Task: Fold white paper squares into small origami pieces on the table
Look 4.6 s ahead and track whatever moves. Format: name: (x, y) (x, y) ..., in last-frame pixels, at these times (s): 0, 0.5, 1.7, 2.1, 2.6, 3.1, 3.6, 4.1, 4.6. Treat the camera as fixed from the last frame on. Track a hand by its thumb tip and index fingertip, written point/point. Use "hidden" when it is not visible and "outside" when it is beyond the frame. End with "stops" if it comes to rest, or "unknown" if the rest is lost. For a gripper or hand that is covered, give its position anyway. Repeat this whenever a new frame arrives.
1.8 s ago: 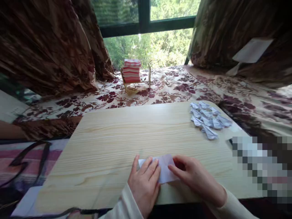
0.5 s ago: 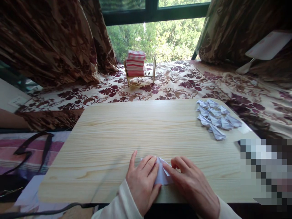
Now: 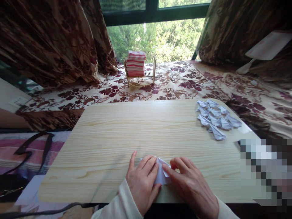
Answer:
white origami paper: (161, 172) (161, 172) (161, 172) (161, 172) (162, 173) (162, 173) (161, 173) (162, 173) (164, 178)
left hand: (160, 181)/(161, 166) (162, 182)/(161, 166) (162, 182)/(162, 164) (163, 184)/(162, 166) (163, 185)/(161, 165) (163, 185)/(161, 166) (163, 184)/(161, 165) (164, 181)/(163, 164) (172, 193)/(165, 165)
right hand: (169, 173)/(161, 167) (169, 174)/(162, 167) (168, 176)/(161, 170) (169, 174)/(162, 167) (172, 170)/(162, 162) (172, 173)/(163, 168) (169, 175)/(165, 173) (169, 176)/(164, 172) (178, 179)/(170, 170)

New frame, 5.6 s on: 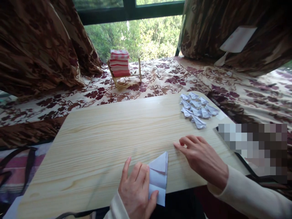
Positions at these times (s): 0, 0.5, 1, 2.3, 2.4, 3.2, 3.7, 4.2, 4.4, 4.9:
white origami paper: (157, 178) (154, 176) (153, 172) (154, 172) (152, 173) (151, 173) (152, 171) (157, 173) (157, 173) (154, 178)
left hand: (160, 187)/(155, 169) (145, 168)/(149, 160) (144, 160)/(147, 160) (146, 164)/(151, 157) (146, 164)/(151, 156) (142, 160)/(142, 160) (146, 162)/(150, 158) (148, 165)/(151, 159) (147, 164)/(150, 157) (145, 168)/(149, 161)
right hand: (184, 152)/(174, 148) (166, 162)/(159, 161) (160, 158)/(152, 156) (196, 160)/(183, 149) (176, 162)/(164, 151) (154, 160)/(149, 161) (151, 153)/(150, 147) (153, 149)/(151, 151) (153, 151)/(154, 154) (153, 160)/(148, 160)

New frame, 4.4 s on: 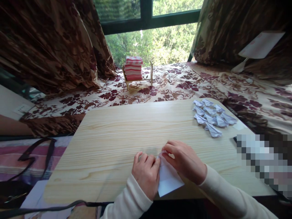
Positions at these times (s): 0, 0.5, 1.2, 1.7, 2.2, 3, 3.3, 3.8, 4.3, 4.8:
white origami paper: (168, 176) (165, 180) (164, 181) (163, 180) (162, 180) (163, 180) (162, 181) (163, 178) stops
left hand: (158, 165)/(162, 160) (157, 170)/(161, 164) (155, 175)/(160, 166) (155, 175)/(160, 165) (155, 175)/(160, 166) (150, 179)/(158, 171) (148, 180)/(157, 172) (153, 178)/(159, 169) stops
right hand: (164, 153)/(165, 157) (164, 162)/(160, 162) (163, 165)/(161, 167) (163, 161)/(160, 164) (162, 164)/(156, 166) (160, 166)/(158, 170) (159, 168)/(157, 172) (167, 166)/(159, 161) (172, 172)/(163, 162) (171, 170)/(158, 159)

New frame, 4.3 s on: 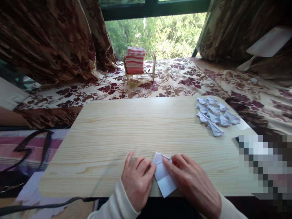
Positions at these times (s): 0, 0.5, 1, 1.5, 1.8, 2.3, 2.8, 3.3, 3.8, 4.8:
white origami paper: (165, 175) (164, 175) (165, 173) (167, 171) (167, 168) (169, 163) (169, 161) (169, 160) (166, 159) (163, 168)
left hand: (151, 175)/(159, 166) (153, 175)/(159, 166) (153, 173)/(159, 165) (151, 174)/(160, 167) (155, 178)/(160, 166) (160, 181)/(163, 166) (159, 179)/(163, 169) (160, 171)/(163, 161) (158, 171)/(163, 163) (157, 177)/(163, 167)
right hand: (172, 170)/(162, 159) (170, 168)/(158, 156) (161, 157)/(152, 148) (173, 159)/(162, 151) (185, 156)/(169, 148) (182, 159)/(168, 153) (172, 182)/(162, 170) (167, 182)/(163, 177) (169, 185)/(164, 177) (166, 168)/(164, 169)

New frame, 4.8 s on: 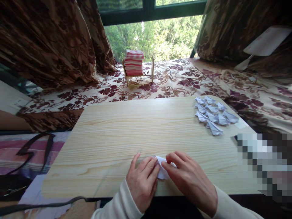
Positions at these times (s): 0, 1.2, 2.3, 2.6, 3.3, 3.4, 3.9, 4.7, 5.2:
white origami paper: (162, 167) (161, 168) (161, 167) (161, 167) (163, 169) (162, 169) (165, 167) (164, 162) (163, 162)
left hand: (157, 177)/(163, 167) (157, 177)/(162, 169) (156, 175)/(161, 167) (155, 174)/(162, 163) (161, 180)/(162, 163) (162, 179)/(162, 162) (161, 178)/(163, 163) (162, 181)/(164, 169) (161, 181)/(164, 169)
right hand: (165, 167)/(164, 169) (164, 174)/(163, 173) (169, 176)/(160, 170) (171, 177)/(160, 169) (171, 173)/(164, 167) (169, 173)/(160, 162) (186, 166)/(176, 156) (177, 175)/(166, 162) (175, 178)/(162, 165)

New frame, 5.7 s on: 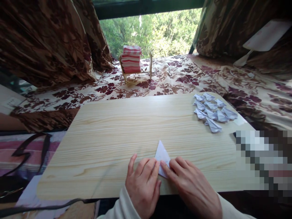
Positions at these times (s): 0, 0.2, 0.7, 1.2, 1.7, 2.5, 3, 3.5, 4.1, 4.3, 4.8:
white origami paper: (162, 159) (162, 159) (162, 161) (163, 163) (163, 164) (159, 165) (158, 165) (157, 164) stops
left hand: (159, 178)/(160, 164) (159, 173)/(162, 163) (158, 174)/(161, 163) (159, 175)/(161, 163) (158, 175)/(161, 164) (153, 178)/(160, 167) (150, 179)/(159, 170) (149, 183)/(156, 171) (148, 182)/(157, 171) (149, 183)/(156, 172) (147, 184)/(156, 172)
right hand: (171, 175)/(160, 163) (174, 174)/(163, 162) (163, 151)/(156, 143) (163, 152)/(158, 149) (164, 149)/(164, 151) (161, 163)/(158, 165) (160, 164)/(157, 169) (158, 166)/(156, 170) (156, 168)/(155, 173) (155, 168)/(153, 172) (155, 171)/(153, 174)

